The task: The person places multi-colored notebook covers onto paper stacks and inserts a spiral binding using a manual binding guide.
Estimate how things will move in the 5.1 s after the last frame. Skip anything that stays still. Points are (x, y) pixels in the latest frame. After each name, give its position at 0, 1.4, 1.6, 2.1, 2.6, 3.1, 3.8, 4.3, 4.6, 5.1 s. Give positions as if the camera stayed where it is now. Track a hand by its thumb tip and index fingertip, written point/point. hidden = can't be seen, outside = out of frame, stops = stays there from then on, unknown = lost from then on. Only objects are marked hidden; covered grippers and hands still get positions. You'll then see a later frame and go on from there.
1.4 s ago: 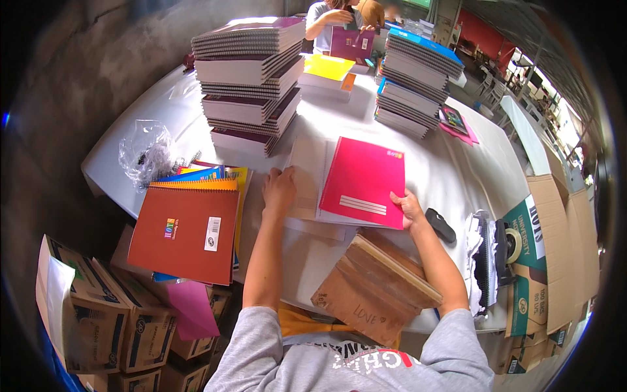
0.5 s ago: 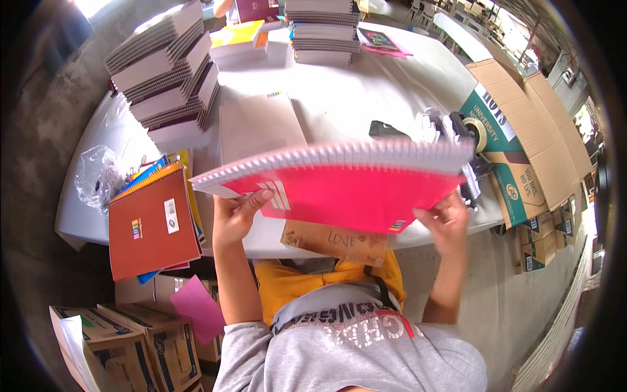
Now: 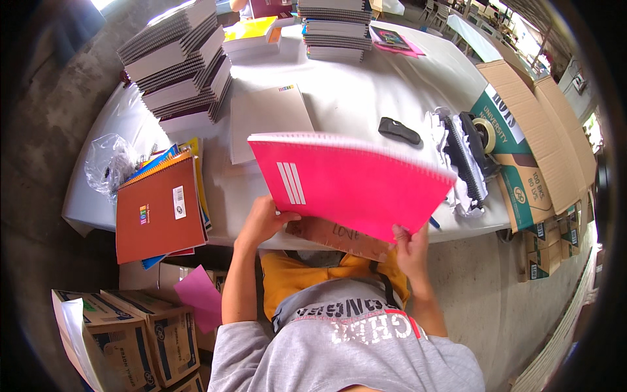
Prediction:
pink notebook: (351, 184) (354, 157) (354, 157) (347, 153) (347, 153) (346, 154) (349, 155) (321, 152) stops
black rubber pad: (400, 131) (400, 131) (400, 131) (400, 131) (400, 131) (400, 131) (400, 131) (392, 130) (446, 114) (449, 159)
black spiral binding coil: hidden hidden (446, 138) (470, 168) (452, 168) (452, 170) (461, 179) (459, 200) (456, 188) (466, 186)
left hand: (294, 213)/(296, 195) (293, 163)/(259, 144) (434, 188)/(417, 146) (428, 178)/(422, 162) (428, 177)/(422, 158) (434, 179)/(422, 161) (425, 180)/(404, 147) (414, 191)/(394, 163) (423, 183)/(390, 158) (427, 183)/(394, 166)
right hand: (392, 227)/(401, 209) (439, 154)/(441, 143) (446, 147)/(446, 146) (474, 171)/(466, 159) (448, 174)/(446, 160) (445, 177)/(444, 164) (449, 181)/(446, 155) (410, 142)/(402, 131) (442, 127)/(437, 121) (429, 149)/(428, 156)

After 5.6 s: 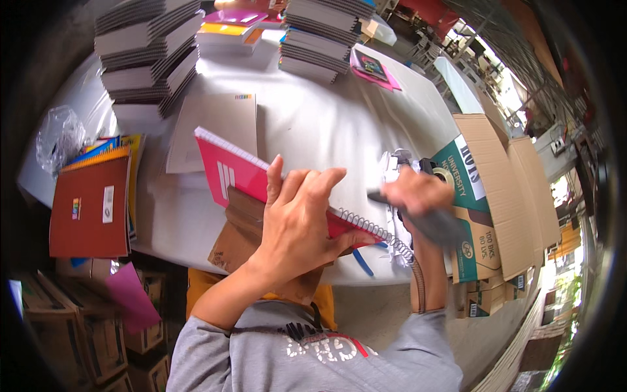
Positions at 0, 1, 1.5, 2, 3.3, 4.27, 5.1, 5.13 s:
pink notebook: (258, 184) (304, 199) (304, 194) (300, 190) (260, 207) (254, 201) (109, 99) (83, 98)
black rubber pad: (423, 220) (304, 165) (272, 142) (243, 121) (334, 183) stops
blue-handled pliers: (363, 260) (363, 260) (363, 260) (363, 260) (363, 298) (328, 295) (348, 270) (348, 270)
black spiral binding coil: (397, 245) (335, 188) (326, 178) (314, 178) (319, 239) (305, 229) (71, 125) (71, 123)
left hand: (364, 232)/(341, 166) (290, 189)/(248, 155) (275, 176)/(229, 135) (267, 177)/(211, 128) (276, 258)/(296, 248) (265, 246)/(281, 234) (100, 200)/(116, 184) (112, 205)/(128, 189)
right hand: (408, 217)/(407, 213) (308, 165)/(299, 157) (299, 146)/(284, 132) (270, 130)/(249, 114) (345, 299)/(361, 270) (325, 302)/(332, 270) (109, 167)/(106, 118) (94, 170)/(77, 129)

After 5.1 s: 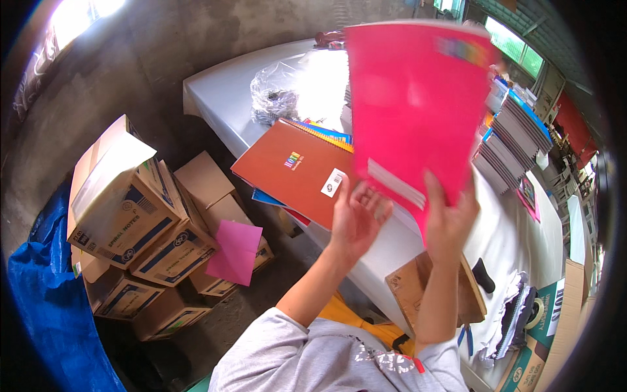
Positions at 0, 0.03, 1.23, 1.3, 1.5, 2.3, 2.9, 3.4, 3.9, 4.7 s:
pink notebook: (416, 122) (394, 100) (312, 161) stops
white notebook with translucent cover: hidden hidden (429, 192) (429, 193) (437, 198) (432, 188) (439, 194) (473, 178) stops
black spiral binding coil: (351, 103) (350, 101) (334, 134) stops
left hand: (347, 178)/(367, 177) (355, 188)/(373, 188) (418, 197)/(399, 173) (421, 203)/(404, 175) (423, 211)/(408, 186) (417, 202)/(406, 180) (414, 191)/(404, 175) (443, 168)/(444, 169) (446, 173)/(467, 184) (458, 185)/(451, 162)
right hand: (429, 178)/(444, 148) (411, 167)/(422, 133) (451, 198)/(447, 201) (452, 201)/(450, 202) (459, 209)/(456, 208) (452, 201)/(460, 190) (459, 203)/(459, 200) (477, 204)/(479, 200) (474, 208)/(472, 197) (477, 209)/(476, 200)

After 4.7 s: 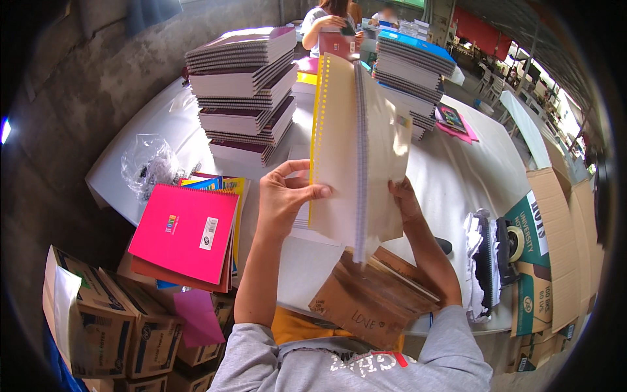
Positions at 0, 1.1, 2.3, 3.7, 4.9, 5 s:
white notebook with translucent cover: (367, 157) (395, 172) (360, 297) (388, 252) (406, 257) (409, 260)
yellow notebook cover with pages: (315, 127) (325, 185) stops
left hand: (330, 187)/(315, 161) (291, 189)/(272, 169) (318, 277)/(315, 259) (322, 253)/(325, 240) (460, 290)/(467, 274) (459, 290)/(475, 264)
right hand: (386, 182)/(381, 171) (414, 186)/(415, 180) (394, 334)/(407, 323) (430, 311)/(446, 287) (495, 289)/(499, 273) (488, 288)/(491, 279)

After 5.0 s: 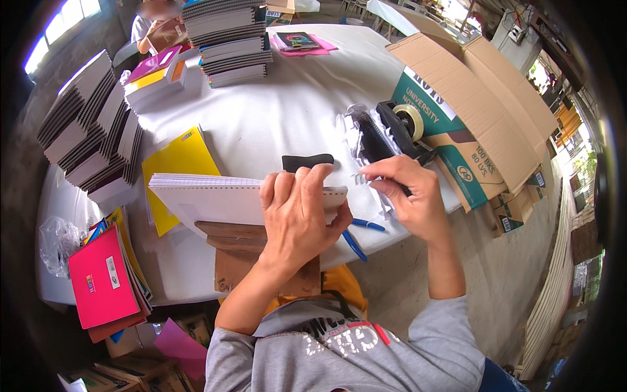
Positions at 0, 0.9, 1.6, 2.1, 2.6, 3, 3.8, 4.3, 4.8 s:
white notebook with translucent cover: (245, 201) (234, 213) (217, 211) (216, 206) (213, 210) (206, 208) (266, 217) (265, 214) (247, 221)
black rubber pad: (308, 162) (308, 162) (302, 153) (356, 191) (345, 187) (360, 201) (308, 157) (299, 205) (248, 201)
black spiral binding coil: (387, 180) (388, 203) (376, 224) (388, 219) (379, 220) (393, 225) (337, 202) (298, 203) (277, 206)
left hand: (339, 202)/(328, 166) (320, 211)/(284, 201) (331, 228)/(293, 207) (337, 213)/(292, 202) (332, 220)/(285, 190) (329, 216)/(264, 167) (274, 212)/(222, 199) (246, 204)/(196, 195) (235, 205)/(186, 194)
right hand: (374, 183)/(369, 171) (366, 211)/(365, 194) (310, 166)/(308, 141) (344, 193)/(330, 192) (336, 182)/(329, 185) (333, 178)/(314, 180) (300, 160)/(285, 161) (278, 185)/(251, 179) (248, 188)/(223, 192)

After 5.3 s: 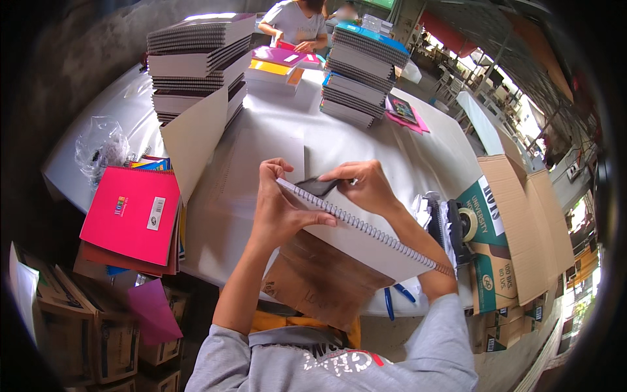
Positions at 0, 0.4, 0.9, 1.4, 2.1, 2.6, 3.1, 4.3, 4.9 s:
white notebook with translucent cover: (353, 235) (351, 246) (348, 209) (316, 249) (327, 240) (320, 241) (342, 172) (129, 217) (129, 217)
yellow notebook cover with pages: (196, 142) (196, 142) (196, 142) (196, 142) (196, 142) (196, 142) hidden (242, 171) (278, 170)
black rubber pad: (315, 186) (296, 194) (350, 210) (382, 219) (382, 219) (382, 219) hidden hidden hidden
blue-handled pliers: (394, 296) (394, 296) (387, 302) (420, 321) (375, 332) (375, 332) (387, 305) stops
black spiral binding coil: (367, 228) (357, 237) (364, 182) (369, 278) (373, 265) (358, 272) (297, 82) (139, 170) (139, 170)
left hand: (334, 220)/(284, 174) (325, 232)/(279, 177) (266, 122)/(269, 137) (356, 298)/(353, 291) (340, 302)/(368, 293) (331, 290)/(346, 278) (169, 179)/(171, 168) (244, 180)/(228, 167) (251, 177)/(228, 167)
right hand: (342, 186)/(320, 175) (317, 196)/(300, 185) (382, 280)/(400, 255) (408, 318)/(427, 304) (359, 337)/(367, 319) (364, 332)/(375, 308) (400, 268)/(409, 238) (272, 154)/(297, 144) (302, 172)/(305, 170)

